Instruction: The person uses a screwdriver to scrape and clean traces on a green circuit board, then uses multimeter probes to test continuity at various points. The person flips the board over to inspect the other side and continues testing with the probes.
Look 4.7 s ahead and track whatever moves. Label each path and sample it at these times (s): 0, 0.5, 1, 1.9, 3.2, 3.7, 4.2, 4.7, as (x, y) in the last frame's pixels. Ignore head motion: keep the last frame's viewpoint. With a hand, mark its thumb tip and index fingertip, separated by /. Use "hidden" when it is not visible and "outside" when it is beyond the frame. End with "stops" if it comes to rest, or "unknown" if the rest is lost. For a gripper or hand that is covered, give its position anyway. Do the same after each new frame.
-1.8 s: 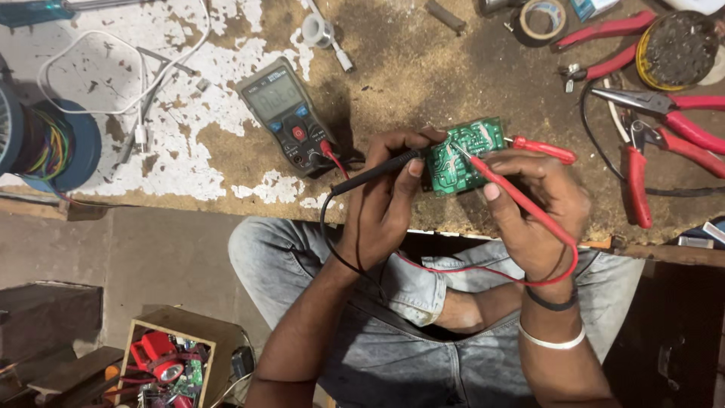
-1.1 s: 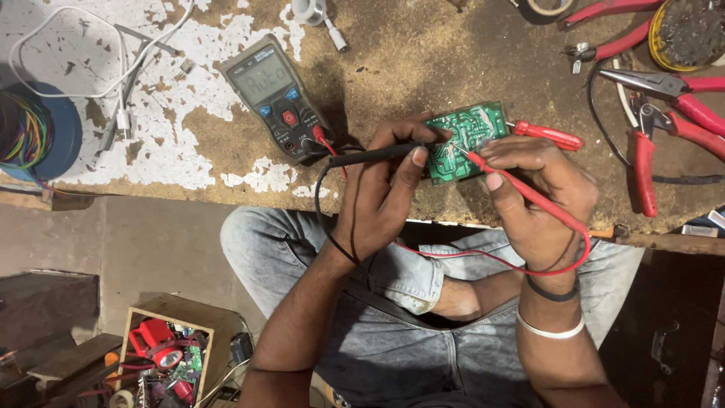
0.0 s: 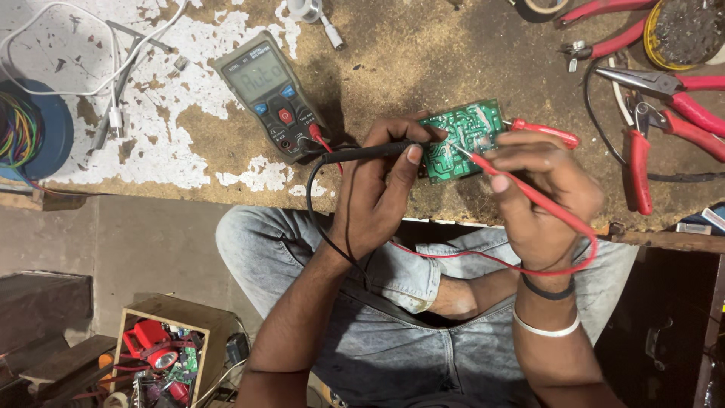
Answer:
black multimeter probe: (369, 152) (371, 153) (373, 153) (405, 180) (406, 180) (393, 188) (388, 184) (416, 184)
red multimeter probe: (526, 189) (571, 207) (557, 200) (563, 201) (560, 200) (577, 194) (587, 185) (537, 168)
left hand: (418, 149)/(424, 136) (419, 148)/(424, 137) (422, 148)/(427, 137) (454, 177)/(455, 153) (454, 180)/(458, 159) (439, 160)/(443, 134) (408, 143)/(391, 94) (478, 192)/(394, 77)
right hand: (491, 171)/(501, 161) (550, 188)/(553, 169) (535, 181)/(535, 164) (541, 181)/(542, 156) (534, 182)/(529, 160) (565, 171)/(579, 144) (626, 174)/(595, 136) (522, 160)/(600, 91)

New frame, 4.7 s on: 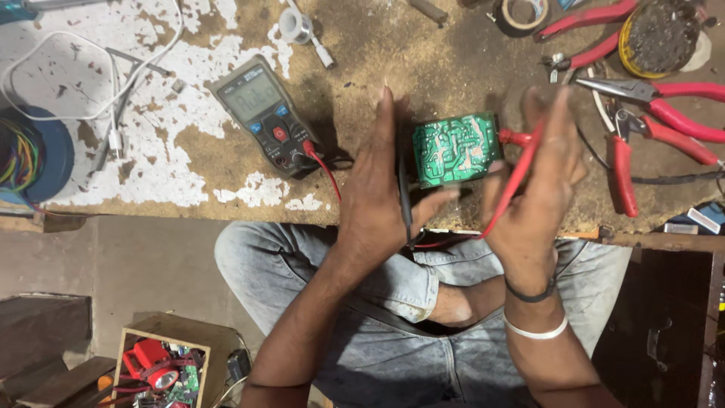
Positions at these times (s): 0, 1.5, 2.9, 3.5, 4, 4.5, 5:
green circuit board: (455, 150) (452, 149) (468, 147) (470, 152) (474, 156) (463, 152) (453, 146)
black multimeter probe: (403, 193) (384, 180) (400, 193) (395, 179) (414, 202) (409, 179) (403, 172)
red multimeter probe: (519, 172) (403, 101) stops
red-handled screwdriver: (518, 138) (518, 138) (582, 203) (540, 182) (543, 198) (517, 201) (520, 194)
left hand: (463, 198)/(376, 92) (398, 160)/(395, 119) (415, 161)/(414, 112) (438, 192)/(413, 123) (466, 192)/(439, 125) (457, 190)/(427, 122) (451, 191)/(417, 120)
right hand: (504, 166)/(568, 98) (493, 163)/(499, 135) (566, 198)/(640, 212) (521, 186)/(553, 171) (508, 176)/(522, 159) (480, 180)/(477, 160) (488, 167)/(482, 151)

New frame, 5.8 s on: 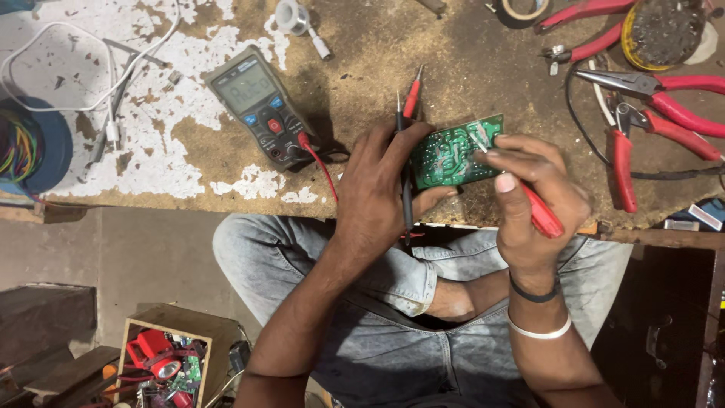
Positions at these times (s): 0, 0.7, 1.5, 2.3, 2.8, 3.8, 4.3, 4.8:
green circuit board: (458, 153) (454, 156) (449, 165) (454, 164) (455, 166) (454, 164) (465, 168) (472, 160)
black multimeter probe: (404, 181) (400, 196) (392, 227) (396, 221) (398, 225) (397, 224) (392, 217) (367, 233)
red-handled screwdriver: (530, 201) (528, 189) (520, 193) (520, 196) (521, 199) (521, 199) (532, 195) (559, 192)
left hand: (460, 198)/(424, 127) (419, 171)/(415, 139) (443, 183)/(428, 159) (438, 176)/(431, 159) (440, 176)/(435, 158) (440, 175)/(436, 156) (429, 171)/(423, 136) (384, 209)/(387, 129)
right hand: (503, 174)/(495, 159) (489, 166)/(509, 156) (481, 165)/(505, 159) (485, 169)/(501, 159) (485, 171)/(501, 160) (485, 170)/(500, 161) (498, 163)/(514, 158) (527, 159)/(545, 151)

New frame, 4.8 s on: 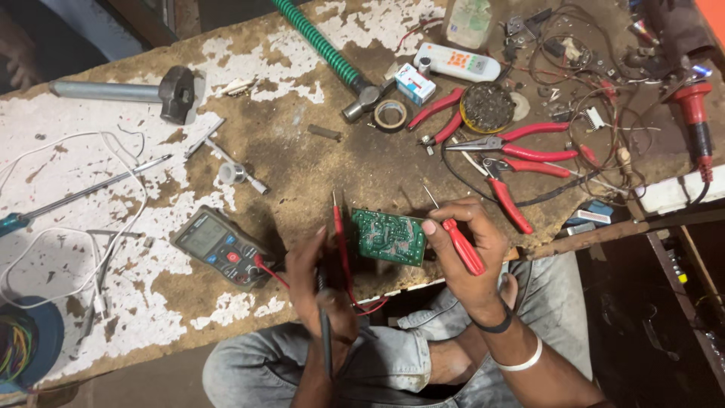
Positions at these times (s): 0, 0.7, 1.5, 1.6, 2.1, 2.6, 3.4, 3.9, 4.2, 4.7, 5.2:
green circuit board: (390, 237) (376, 240) (371, 240) (371, 240) (368, 237) (379, 253) (374, 244) (367, 231) (384, 230) stops
black multimeter probe: (324, 320) (348, 275) (355, 273) (354, 275) (349, 274) (366, 277) (366, 260) (334, 276) (356, 274) (338, 277) (344, 277)
red-handled screwdriver: (458, 239) (437, 242) (417, 247) (422, 244) (419, 243) (413, 254) (422, 247) (428, 242) (447, 238) (459, 249) (442, 257)
left hand: (328, 296)/(319, 236) (381, 266)/(347, 242) (371, 259)/(361, 235) (370, 259)/(361, 236) (365, 258)/(358, 235) (384, 265)/(373, 244) (378, 252)/(363, 237) (351, 259)/(336, 245) (369, 253)/(350, 237) (360, 253)/(347, 238) (360, 250)/(346, 225)
right hand: (426, 224)/(435, 215) (394, 220)/(401, 203) (383, 242)/(384, 213) (387, 236)/(387, 210) (381, 232)/(381, 207) (359, 221)/(354, 196) (368, 218)/(364, 192) (437, 224)/(408, 194) (455, 223)/(420, 211) (428, 246)/(414, 243) (407, 249)/(402, 247)

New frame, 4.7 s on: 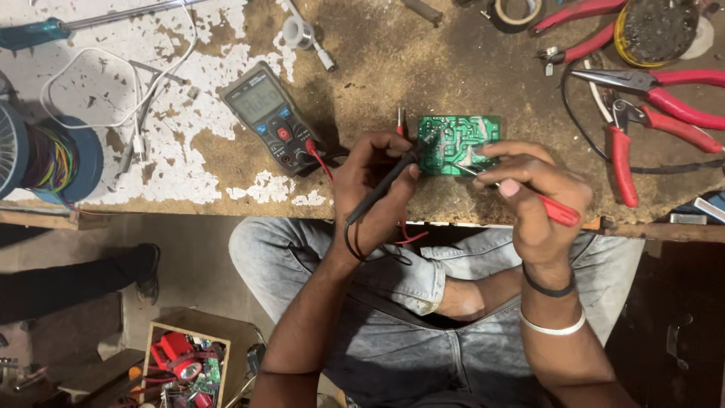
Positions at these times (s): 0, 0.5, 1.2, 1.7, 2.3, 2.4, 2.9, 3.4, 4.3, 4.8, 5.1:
black multimeter probe: (382, 188) (390, 192) (414, 199) (417, 206) (424, 202) (425, 204) (432, 201) (428, 205) (432, 199) stops
red-handled screwdriver: (542, 203) (517, 206) (511, 215) (520, 216) (488, 240) (484, 240) (481, 234) (485, 231) (488, 218) (502, 207) (493, 213)
left hand: (415, 169)/(404, 147) (418, 166)/(411, 130) (453, 191)/(424, 112) (455, 185)/(418, 122) (452, 185)/(416, 121) (450, 187)/(416, 122) (449, 181)/(415, 118) (450, 179)/(412, 114) (452, 179)/(413, 111) (449, 180)/(420, 111) (453, 181)/(419, 108)
right hand: (504, 187)/(486, 178) (478, 183)/(470, 179) (478, 206)/(468, 192) (487, 203)/(480, 192) (465, 220)/(461, 207) (459, 215)/(454, 203) (459, 209)/(455, 200) (462, 208)/(458, 199) (458, 200)/(458, 193) (468, 193)/(472, 185) (462, 200)/(464, 190)

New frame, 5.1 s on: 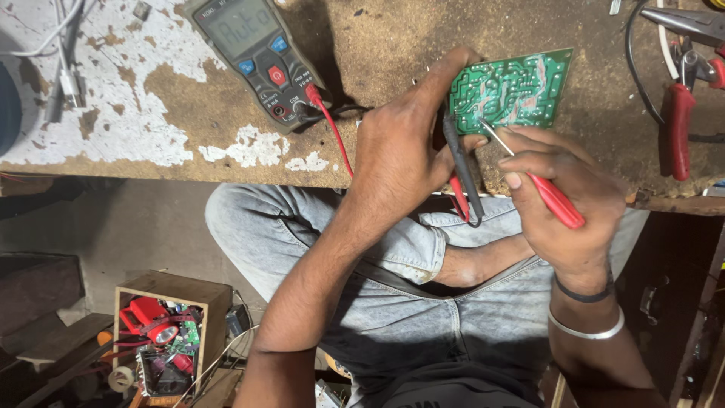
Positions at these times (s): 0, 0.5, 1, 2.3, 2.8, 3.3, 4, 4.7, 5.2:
green circuit board: (509, 93) (514, 89) (513, 92) (515, 86) (518, 83) (524, 110) (517, 106) (498, 108) (498, 108)
black multimeter probe: (462, 165) (466, 164) (468, 166) (468, 164) (479, 153) (485, 162) (482, 150) (480, 115) (499, 151)
red-handled screwdriver: (546, 190) (545, 191) (531, 202) (529, 200) (534, 200) (535, 195) (533, 221) (673, 194) (570, 159)
left hand: (490, 145)/(461, 45) (488, 144)/(463, 48) (489, 144)/(462, 51) (488, 140)/(462, 42) (484, 133)/(467, 31) (495, 153)/(472, 50) (491, 146)/(457, 41) (520, 81)/outside outside
right hand: (506, 171)/(510, 159) (506, 168)/(512, 158) (501, 174)/(503, 162) (500, 172)/(503, 163) (510, 171)/(507, 150) (505, 167)/(506, 152) (504, 171)/(516, 132) (706, 72)/(683, 14) outside

